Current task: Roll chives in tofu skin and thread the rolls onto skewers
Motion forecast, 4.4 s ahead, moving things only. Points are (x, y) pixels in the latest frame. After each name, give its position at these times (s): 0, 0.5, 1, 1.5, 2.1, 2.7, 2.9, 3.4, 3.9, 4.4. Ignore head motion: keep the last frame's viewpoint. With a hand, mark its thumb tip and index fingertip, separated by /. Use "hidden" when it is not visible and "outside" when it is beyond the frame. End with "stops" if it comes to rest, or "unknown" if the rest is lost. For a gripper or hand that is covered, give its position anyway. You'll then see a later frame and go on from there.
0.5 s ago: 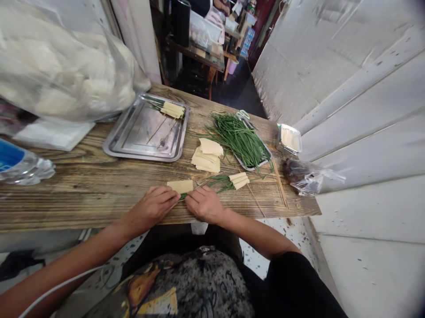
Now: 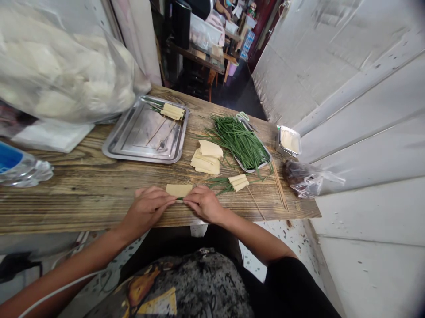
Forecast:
left hand: (172, 201)/(177, 201) (165, 202)/(180, 199) (168, 205)/(179, 202) (165, 206)/(175, 203) (160, 205)/(166, 201) (170, 206)/(174, 205) (171, 205)/(174, 205) (175, 205)/(177, 209) (168, 210)/(177, 209) (174, 207)/(179, 208)
right hand: (182, 202)/(181, 203) (183, 198)/(183, 200) (184, 197)/(185, 200) (181, 206)/(181, 206) (180, 209)/(180, 209) (176, 207)/(182, 209) (174, 208)/(182, 209) (175, 211)/(181, 212) (173, 211)/(180, 212) (177, 209)/(180, 211)

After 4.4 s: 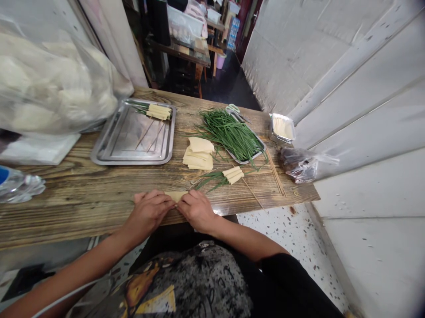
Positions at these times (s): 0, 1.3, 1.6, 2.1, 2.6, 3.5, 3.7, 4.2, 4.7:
tofu skin sheet with chive filling: (176, 196) (175, 195) (172, 196) (175, 195) (174, 195) (174, 194) (175, 193) (177, 187) (179, 190)
left hand: (172, 206)/(177, 206) (170, 203)/(175, 205) (163, 210)/(175, 205) (169, 203)/(176, 203) (164, 206)/(175, 202) (165, 204)/(175, 200) (168, 199)/(176, 197) (173, 197)/(179, 192) (174, 194)/(179, 192)
right hand: (175, 208)/(179, 209) (176, 207)/(179, 207) (174, 207)/(180, 208) (176, 205)/(178, 205) (173, 202)/(183, 207) (177, 199)/(181, 201) (177, 199)/(177, 198) (175, 195)/(180, 194) (244, 186)/(242, 183)

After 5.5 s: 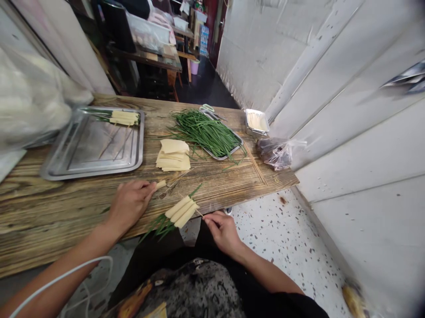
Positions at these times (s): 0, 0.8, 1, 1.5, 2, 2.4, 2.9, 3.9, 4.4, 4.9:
tofu skin sheet with chive filling: (159, 185) (161, 186) (162, 185) (161, 186) (161, 186) (161, 186) (160, 186) (154, 188) stops
skewer of tofu and chive rolls: (182, 211) (165, 206) (165, 205) (163, 207) (165, 206) (164, 205) (162, 200) (159, 196) (157, 194) (159, 193)
right hand: (206, 218)/(198, 221) (187, 215)/(181, 217) (187, 216)/(181, 220) (186, 218)/(181, 224) (185, 217)/(180, 223) (186, 217)/(180, 223) (185, 213)/(180, 219) (226, 171)/(227, 174) (256, 168)/(257, 166) (263, 163)/(264, 165)

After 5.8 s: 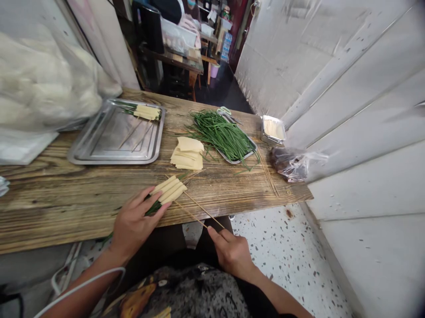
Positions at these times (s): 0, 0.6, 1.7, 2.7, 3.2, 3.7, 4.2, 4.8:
bamboo skewer: (190, 215) (190, 215) (188, 214) (186, 212) (185, 211) (184, 211) (183, 209) (179, 207)
right hand: (215, 241)/(206, 227) (214, 244)/(204, 228) (210, 239)/(201, 226) (204, 235)/(196, 222) (202, 234)/(194, 220) (201, 233)/(192, 219) (199, 233)/(190, 217) (193, 228)/(184, 212)

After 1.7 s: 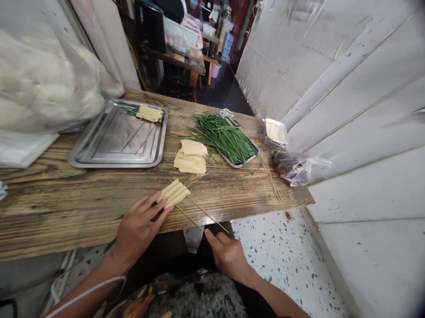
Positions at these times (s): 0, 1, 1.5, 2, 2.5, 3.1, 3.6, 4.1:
bamboo skewer: (190, 218) (188, 216) (187, 214) (186, 214) (185, 212) (182, 210) stops
right hand: (213, 244)/(203, 231) (206, 240)/(199, 227) (205, 239)/(197, 225) (204, 238)/(194, 223) (202, 238)/(193, 221) (196, 232)/(186, 217) (191, 223)/(185, 213) (195, 227)/(186, 210)

